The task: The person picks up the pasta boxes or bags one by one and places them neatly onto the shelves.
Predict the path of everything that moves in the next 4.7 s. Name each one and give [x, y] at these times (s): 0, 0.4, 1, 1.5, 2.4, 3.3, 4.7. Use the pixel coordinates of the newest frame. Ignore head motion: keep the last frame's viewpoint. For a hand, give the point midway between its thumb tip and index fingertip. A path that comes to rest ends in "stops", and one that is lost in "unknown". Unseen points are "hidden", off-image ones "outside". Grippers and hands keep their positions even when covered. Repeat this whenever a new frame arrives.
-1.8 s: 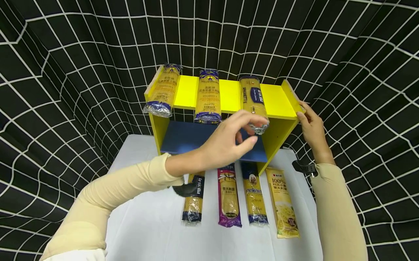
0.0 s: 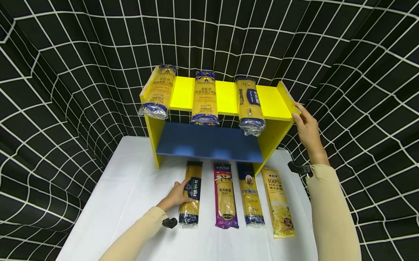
yellow and navy La Sicilia spaghetti bag: [191, 193] [192, 193] [192, 193] [193, 192] [193, 192] [218, 201] [279, 169]
left hand: [196, 189] [196, 189] [197, 188] [199, 187] [198, 187] [223, 194] [285, 155]

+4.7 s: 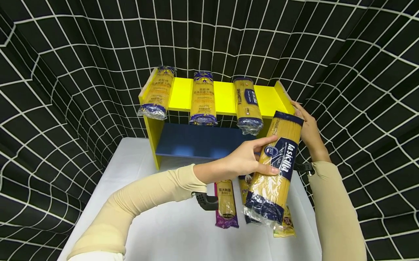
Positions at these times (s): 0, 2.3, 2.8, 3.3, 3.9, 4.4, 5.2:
yellow and navy La Sicilia spaghetti bag: [276, 167] hidden hidden [283, 120] stops

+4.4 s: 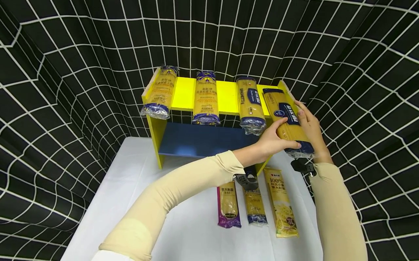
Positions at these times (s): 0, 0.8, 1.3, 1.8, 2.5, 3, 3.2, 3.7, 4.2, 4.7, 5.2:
yellow and navy La Sicilia spaghetti bag: [287, 120] [286, 119] [284, 111] stops
left hand: [298, 130] [294, 130] [293, 121] [293, 117] [293, 121] [283, 128] [271, 126] [240, 111] [164, 72] [139, 82] [148, 93]

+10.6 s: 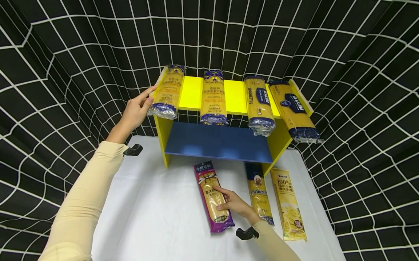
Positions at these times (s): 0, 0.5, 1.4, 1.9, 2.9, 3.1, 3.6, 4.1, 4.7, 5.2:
pink and purple spaghetti bag: [213, 196] [199, 199] [194, 181] [195, 168] [198, 164] [198, 164] [198, 163] [197, 160] [191, 154] [186, 150]
right hand: [219, 198] [205, 200] [200, 183] [200, 170] [204, 165] [203, 165] [201, 174] [201, 172] [196, 165] [189, 160]

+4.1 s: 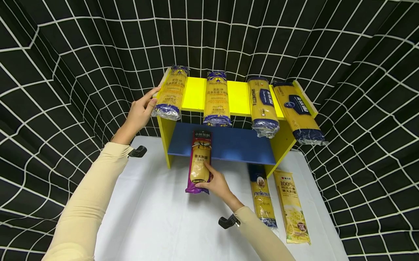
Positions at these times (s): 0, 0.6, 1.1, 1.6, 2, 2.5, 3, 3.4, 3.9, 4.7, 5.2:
pink and purple spaghetti bag: [200, 161] [194, 155] [189, 151] [183, 149] [179, 147] stops
right hand: [204, 173] [198, 166] [192, 161] [186, 158] [182, 156] [181, 156] [184, 155] [197, 158] [227, 167] [266, 182] [269, 191]

